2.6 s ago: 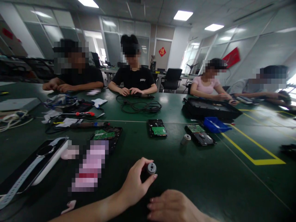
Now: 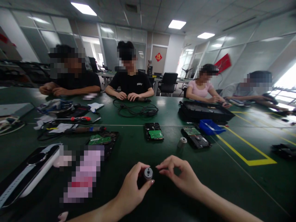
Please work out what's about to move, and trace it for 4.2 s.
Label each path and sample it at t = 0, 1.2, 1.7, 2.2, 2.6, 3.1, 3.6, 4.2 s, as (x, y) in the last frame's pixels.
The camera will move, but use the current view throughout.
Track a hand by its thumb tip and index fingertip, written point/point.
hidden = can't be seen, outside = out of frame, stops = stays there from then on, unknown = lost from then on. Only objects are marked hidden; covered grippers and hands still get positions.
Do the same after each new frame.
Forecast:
left hand: (151, 180)/(151, 172) (151, 179)/(150, 174) (152, 180)/(151, 172) (152, 180)/(151, 172) (148, 181)/(150, 169) (151, 171)/(150, 163) (129, 180)/(129, 172) (152, 172)/(148, 167)
right hand: (164, 170)/(172, 177) (148, 174)/(151, 173) (184, 173)/(193, 177) (169, 171)/(180, 177) (149, 177)/(155, 174) (147, 185)/(146, 173) (150, 183)/(152, 175) (151, 184)/(152, 174)

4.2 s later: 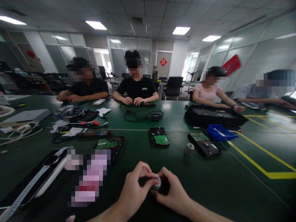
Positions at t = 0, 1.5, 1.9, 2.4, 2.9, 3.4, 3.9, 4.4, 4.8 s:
left hand: (157, 179)/(152, 174) (158, 191)/(154, 175) (159, 190)/(155, 178) (159, 190)/(155, 177) (158, 191)/(155, 178) (158, 189)/(155, 178) (159, 190)/(155, 178) stops
right hand: (156, 193)/(157, 182) (160, 174)/(165, 172) (195, 186)/(203, 192) (177, 179)/(187, 186) (157, 179)/(165, 187) (154, 183)/(163, 183) (191, 178)/(207, 184) (192, 184)/(208, 194) (156, 178)/(172, 188)

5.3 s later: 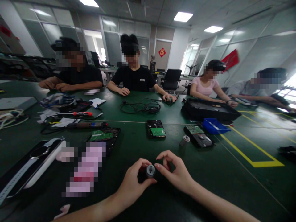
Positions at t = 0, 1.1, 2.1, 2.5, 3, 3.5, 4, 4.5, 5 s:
left hand: (155, 179)/(152, 168) (135, 167)/(131, 163) (153, 168)/(152, 166) (151, 178)/(148, 160) (151, 177)/(150, 164) stops
right hand: (156, 164)/(158, 161) (149, 181)/(148, 167) (150, 181)/(148, 167) (159, 180)/(155, 163) (154, 171)/(153, 165) (155, 166)/(156, 169) (152, 170)/(154, 170) (188, 169)/(194, 171) (188, 176)/(195, 183)

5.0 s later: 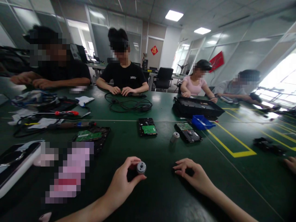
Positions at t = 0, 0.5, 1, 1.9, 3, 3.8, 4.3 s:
left hand: (144, 175)/(141, 161) (143, 176)/(143, 160) (135, 175)/(138, 155) (108, 174)/(102, 177) (141, 175)/(137, 156) (143, 175)/(139, 162) (143, 175)/(139, 164)
right hand: (177, 171)/(183, 176) (144, 166)/(150, 173) (142, 175)/(146, 159) (139, 178)/(138, 164) (150, 176)/(146, 158) (142, 165)/(145, 164) (142, 165)/(143, 167)

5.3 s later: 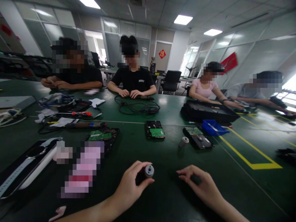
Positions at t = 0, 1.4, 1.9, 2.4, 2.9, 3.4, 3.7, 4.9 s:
left hand: (152, 179)/(153, 166) (152, 178)/(154, 170) (151, 179)/(153, 170) (151, 179)/(153, 167) (151, 179)/(153, 167) (151, 179)/(153, 170) (150, 180)/(150, 159) (121, 174)/(121, 171)
right hand: (182, 175)/(186, 181) (149, 174)/(152, 171) (150, 169)/(153, 172) (186, 177)/(194, 182) (180, 174)/(187, 180) (151, 170)/(156, 176) (157, 164)/(159, 160) (147, 182)/(143, 168)

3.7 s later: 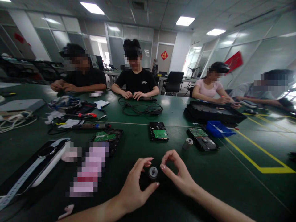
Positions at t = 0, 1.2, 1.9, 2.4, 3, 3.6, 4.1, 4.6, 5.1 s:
tiny dark screw: hidden hidden hidden (155, 170) (156, 166) (196, 183) hidden hidden hidden
left hand: (155, 182)/(154, 161) (125, 175)/(126, 171) (155, 181)/(149, 158) (156, 182)/(154, 170) (158, 183)/(153, 170) (157, 181)/(153, 170) (158, 181)/(157, 170) (158, 181)/(157, 170) (153, 174)/(150, 164)
right hand: (162, 165)/(164, 161) (152, 184)/(147, 169) (159, 185)/(153, 164) (160, 172)/(157, 166) (159, 163)/(157, 165) (195, 186)/(189, 175) (159, 171)/(157, 168) (153, 168)/(154, 171) (157, 183)/(151, 167)

